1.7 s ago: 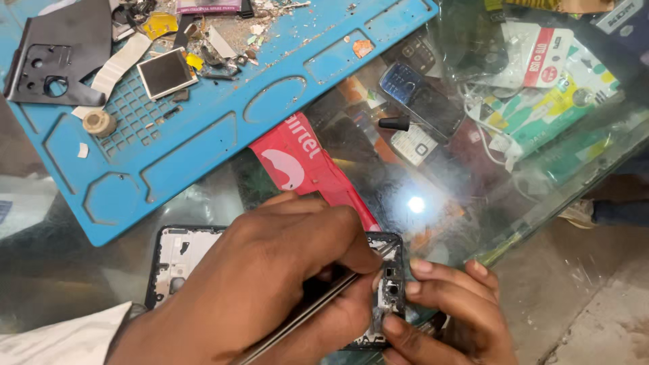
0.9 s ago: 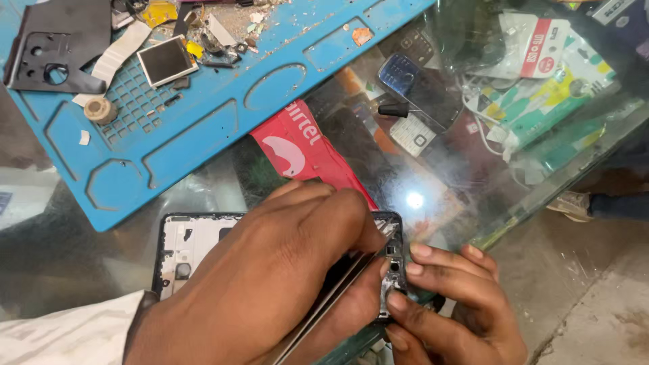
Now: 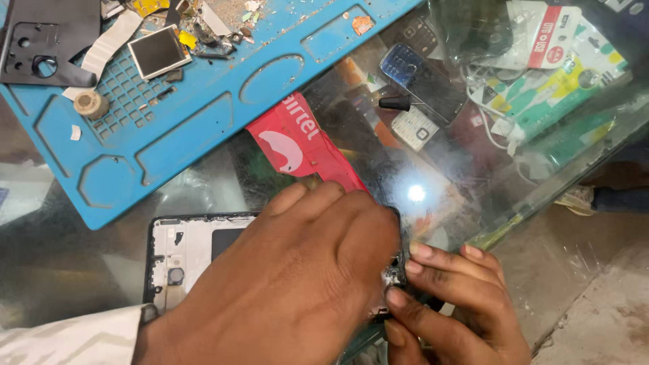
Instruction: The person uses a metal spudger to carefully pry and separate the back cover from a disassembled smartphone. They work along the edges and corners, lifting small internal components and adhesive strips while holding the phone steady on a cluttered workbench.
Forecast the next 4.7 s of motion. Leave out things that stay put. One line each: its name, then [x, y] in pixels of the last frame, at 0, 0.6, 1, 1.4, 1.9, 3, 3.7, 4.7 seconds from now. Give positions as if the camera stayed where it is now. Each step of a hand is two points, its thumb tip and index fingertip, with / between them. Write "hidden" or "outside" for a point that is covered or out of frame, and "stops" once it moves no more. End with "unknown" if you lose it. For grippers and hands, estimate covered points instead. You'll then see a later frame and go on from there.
disassembled smartphone frame: [276, 268] [279, 268] [277, 268] [273, 272] [274, 274] [279, 288] [283, 290] [286, 289]
metal tweezers (prying tool): [338, 299] [324, 300] [318, 302] [327, 304] hidden [276, 319] [306, 333] [303, 328]
left hand: [374, 282]/[375, 240] [372, 288]/[363, 247] [371, 282]/[362, 251] [372, 288]/[367, 258] [383, 297]/[375, 255] [333, 305]/[306, 283] [336, 321]/[334, 307] [337, 314]/[325, 304]
right hand: [381, 306]/[395, 303] [381, 324]/[398, 309] [383, 324]/[394, 308] [380, 322]/[396, 312] [377, 317]/[396, 313] [408, 303]/[413, 293] [408, 304]/[427, 307] [412, 303]/[430, 310]

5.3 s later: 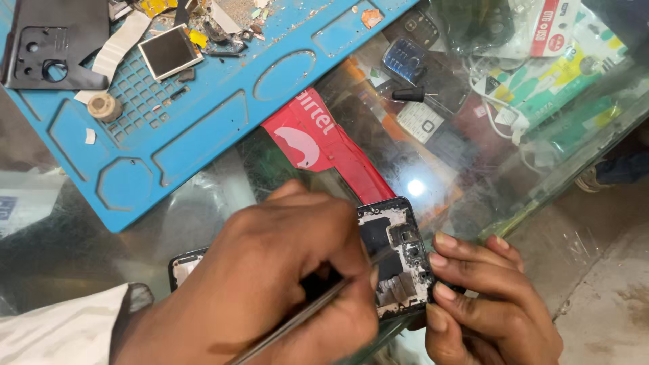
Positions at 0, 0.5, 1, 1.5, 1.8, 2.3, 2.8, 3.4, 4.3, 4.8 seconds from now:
metal tweezers (prying tool): [309, 309] [321, 307] [342, 306] [327, 298] [326, 304] [314, 300] [317, 299] [307, 303] [310, 301] [306, 294]
left hand: [380, 301]/[363, 284] [357, 296]/[345, 281] [367, 305]/[355, 285] [360, 292]/[352, 276] [348, 301]/[340, 280] [352, 295]/[343, 272] [356, 299]/[338, 277] [368, 280]/[354, 261] [356, 284]/[335, 265] [343, 293]/[327, 276]

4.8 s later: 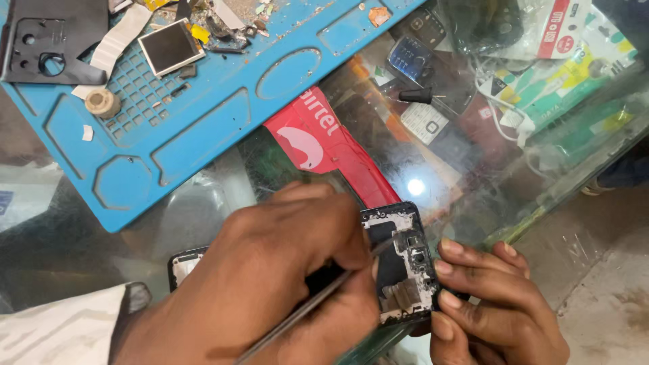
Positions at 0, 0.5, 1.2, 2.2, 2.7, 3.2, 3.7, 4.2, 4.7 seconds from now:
disassembled smartphone frame: [305, 283] [306, 284] [309, 283] [364, 308] [372, 286] [377, 280] [369, 277] [369, 268] [367, 272]
metal tweezers (prying tool): [314, 301] [319, 304] [327, 307] [240, 339] [175, 316] [174, 307] [180, 303] [184, 302] [206, 302]
left hand: [352, 300]/[336, 283] [369, 300]/[346, 281] [366, 305]/[352, 284] [316, 337]/[299, 296] [271, 276]/[254, 259] [259, 276]/[242, 260] [257, 282]/[242, 266] [258, 271]/[246, 253] [265, 288]/[248, 260]
right hand: [439, 295]/[457, 304] [440, 299]/[459, 305] [439, 297]/[460, 305] [380, 329]/[373, 263] outside/[380, 239] outside/[383, 183] outside/[357, 192] [353, 342]/[341, 221] [347, 333]/[336, 220]

